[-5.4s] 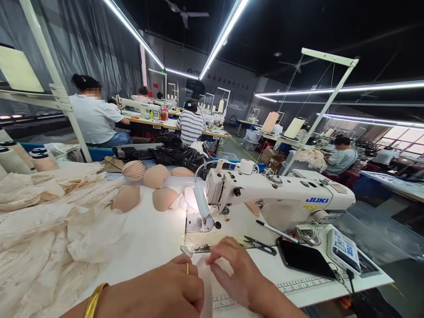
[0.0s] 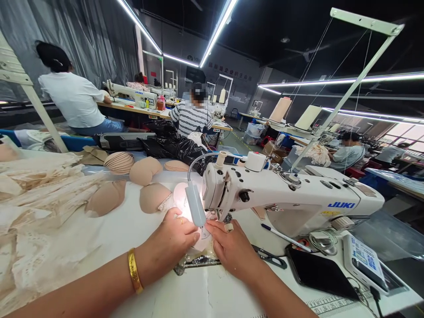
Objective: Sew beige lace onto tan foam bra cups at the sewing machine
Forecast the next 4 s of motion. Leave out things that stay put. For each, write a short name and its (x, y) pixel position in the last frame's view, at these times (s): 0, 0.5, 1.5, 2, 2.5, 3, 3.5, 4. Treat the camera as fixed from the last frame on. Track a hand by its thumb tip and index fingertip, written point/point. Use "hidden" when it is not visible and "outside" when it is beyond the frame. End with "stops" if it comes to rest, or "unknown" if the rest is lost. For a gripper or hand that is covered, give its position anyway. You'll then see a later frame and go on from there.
lace-covered foam bra cup: (199, 237) (198, 234) (188, 224) (190, 220) (183, 220) (176, 219) (178, 211) (180, 210)
left hand: (185, 234)/(189, 244) (184, 234)/(189, 244) (190, 249)/(192, 261) (190, 235)/(191, 243) unknown
right hand: (216, 238)/(203, 225) (220, 231)/(212, 225) (218, 250)/(206, 256) (216, 242)/(202, 241) (214, 241)/(203, 237) stops

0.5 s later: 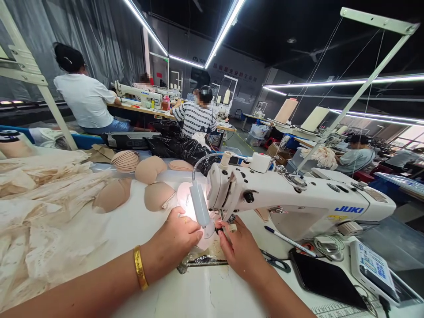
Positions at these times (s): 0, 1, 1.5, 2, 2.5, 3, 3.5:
lace-covered foam bra cup: (201, 233) (191, 223) (193, 219) (186, 218) (179, 218) (182, 210) (183, 209)
left hand: (187, 233)/(192, 243) (192, 247)/(194, 259) (193, 234)/(194, 242) unknown
right hand: (223, 231)/(215, 225) (221, 250)/(209, 255) (218, 242)/(205, 240) (216, 241)/(206, 236) stops

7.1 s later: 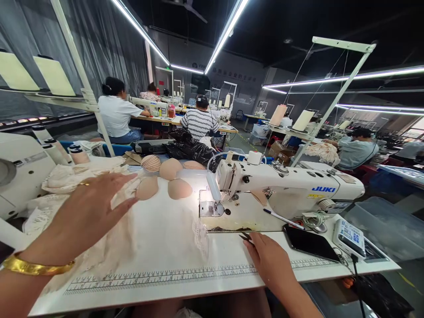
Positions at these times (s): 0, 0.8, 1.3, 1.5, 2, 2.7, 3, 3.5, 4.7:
beige lace piece: hidden (194, 268) (198, 249) (199, 248) (187, 249) (182, 260) (213, 292) (194, 208) (210, 234)
tan foam bra cup: (146, 187) (146, 187) (146, 187) (146, 187) (149, 186) (189, 242) (189, 296) (192, 205) (206, 221)
black thread snips: (248, 238) (271, 226) stops
left hand: (145, 200)/(145, 186) (210, 235)/(198, 241) (202, 237)/(201, 231) (201, 233)/(198, 234) (156, 185)/(152, 187) (199, 222)/(200, 209) (204, 299)/(228, 253) (183, 207)/(177, 220) (206, 218)/(206, 226)
right hand: (247, 239)/(246, 237) (221, 230)/(217, 219) (210, 234)/(212, 247) (215, 223)/(215, 235) (207, 222)/(209, 236) (204, 230)/(205, 236) (210, 259)/(200, 276) (213, 214)/(202, 216) (221, 226)/(212, 230)

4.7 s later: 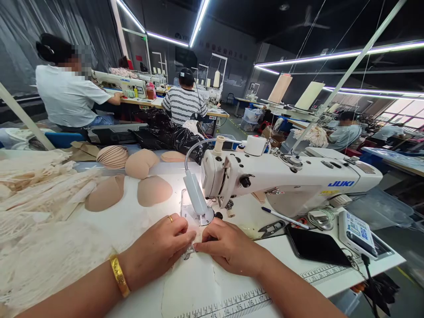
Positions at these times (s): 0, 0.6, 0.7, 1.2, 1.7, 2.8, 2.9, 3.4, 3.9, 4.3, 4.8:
beige lace piece: (192, 261) (196, 235) (196, 233) (196, 230) (194, 230) (175, 233) (144, 244) (136, 312) (138, 317) (140, 312) (146, 304)
tan foam bra cup: (189, 237) (192, 230) (193, 229) (194, 225) (192, 226) (180, 247) (160, 269) outside hidden hidden hidden
left hand: (187, 236)/(188, 247) (193, 226)/(198, 232) (194, 224)/(199, 230) (196, 226)/(202, 228) (196, 223)/(204, 222) (180, 250)/(195, 242) (185, 308)/(197, 279) (140, 277)/(152, 266) (140, 298)/(161, 273) (142, 305)/(165, 267) (155, 300)/(172, 266)
right hand: (208, 244)/(196, 252) (211, 232)/(200, 230) (211, 230)/(201, 229) (211, 229)/(201, 225) (212, 228)/(202, 224) (197, 233)/(198, 218) (185, 246)/(191, 222) outside/(197, 265) outside/(204, 267) outside/(208, 261) outside/(212, 256)

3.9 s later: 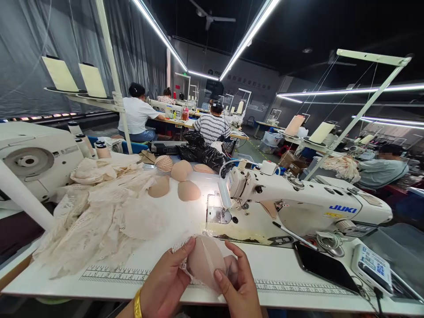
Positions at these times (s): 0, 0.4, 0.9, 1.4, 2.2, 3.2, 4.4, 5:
beige lace piece: (191, 251) (192, 249) (195, 245) (201, 241) (212, 248) (219, 255) (222, 238) (228, 229)
tan foam bra cup: (206, 261) (209, 260) (212, 257) (213, 253) (219, 232) (220, 230) (219, 217) (218, 215)
left hand: (197, 235)/(203, 232) (200, 236)/(205, 230) (207, 234)/(211, 228) (216, 234)/(223, 240) (208, 238)/(212, 245) (210, 237)/(216, 245) unknown
right hand: (220, 266)/(225, 244) (222, 265)/(228, 241) (222, 263)/(231, 240) (222, 269)/(231, 236) (235, 224)/(223, 227) (235, 222)/(225, 222) (237, 230)/(228, 231) (240, 218)/(232, 216)

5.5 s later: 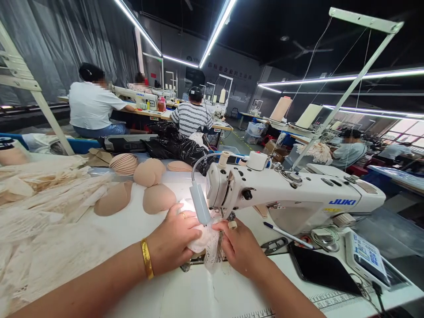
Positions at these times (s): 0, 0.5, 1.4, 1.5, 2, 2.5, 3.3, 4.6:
beige lace piece: (210, 246) (205, 245) (209, 242) (208, 241) (205, 237) (205, 238) (207, 237) (187, 208)
tan foam bra cup: (197, 235) (201, 252) (205, 248) (205, 245) (202, 239) (203, 240) (204, 238) (185, 208)
left hand: (191, 245)/(193, 245) (183, 258)/(196, 259) (190, 243)/(204, 253) (190, 238)/(201, 248) (191, 232)/(200, 240) (187, 236)/(196, 243) unknown
right hand: (227, 237)/(213, 231) (223, 237)/(214, 242) (224, 231)/(214, 234) (224, 233)/(212, 234) (223, 237)/(208, 231) (223, 237)/(209, 230) (225, 229)/(215, 224) (220, 238)/(207, 237)

